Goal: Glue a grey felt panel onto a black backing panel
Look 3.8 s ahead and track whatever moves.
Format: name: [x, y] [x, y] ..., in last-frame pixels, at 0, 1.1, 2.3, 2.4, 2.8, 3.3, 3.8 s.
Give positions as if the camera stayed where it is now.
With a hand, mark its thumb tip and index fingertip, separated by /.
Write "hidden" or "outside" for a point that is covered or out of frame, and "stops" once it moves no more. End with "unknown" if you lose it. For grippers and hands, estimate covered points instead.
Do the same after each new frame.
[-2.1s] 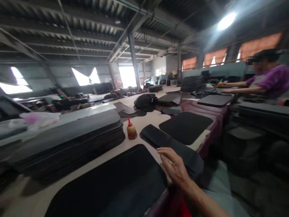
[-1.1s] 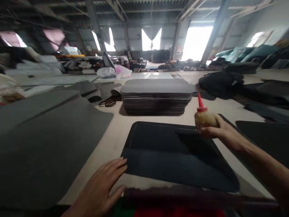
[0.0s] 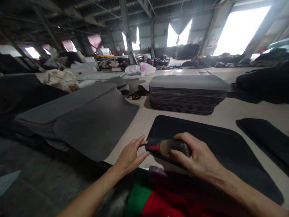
glue bottle with red nozzle: [172, 149] [163, 146] [167, 144] [166, 142] [165, 142] [196, 146] [179, 147]
right hand: [175, 150]/[173, 143] [165, 147]/[165, 145] [165, 143]/[166, 141] [166, 142]/[166, 140] [165, 143]/[166, 140] [196, 145]/[197, 144] [178, 146]/[178, 143]

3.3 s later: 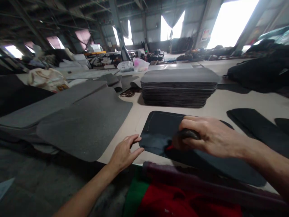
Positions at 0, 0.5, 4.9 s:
glue bottle with red nozzle: [184, 139] [167, 141] hidden
left hand: [142, 148]/[139, 135] [142, 148]/[138, 136] [60, 135]/[63, 137]
right hand: [186, 138]/[187, 137] [168, 140]/[168, 138] unknown

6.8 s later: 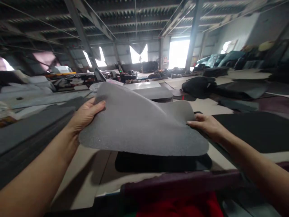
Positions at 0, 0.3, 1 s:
grey felt panel: [142, 124] [154, 139] [156, 148]
right hand: [186, 124]/[188, 123] [192, 133]/[193, 136] [192, 137]/[195, 141]

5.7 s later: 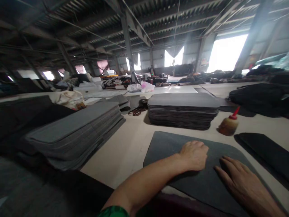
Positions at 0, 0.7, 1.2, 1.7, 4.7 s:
left hand: [207, 158]/[203, 153] [175, 152]/[175, 142] [159, 141]/[154, 133] [190, 159]/[186, 146] [244, 198]/[216, 162]

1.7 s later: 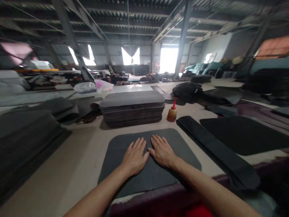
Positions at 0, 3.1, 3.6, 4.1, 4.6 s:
left hand: [149, 153]/[146, 142] [183, 168]/[167, 148] [144, 170]/[129, 152] [169, 159]/[158, 143] [130, 156]/[121, 146]

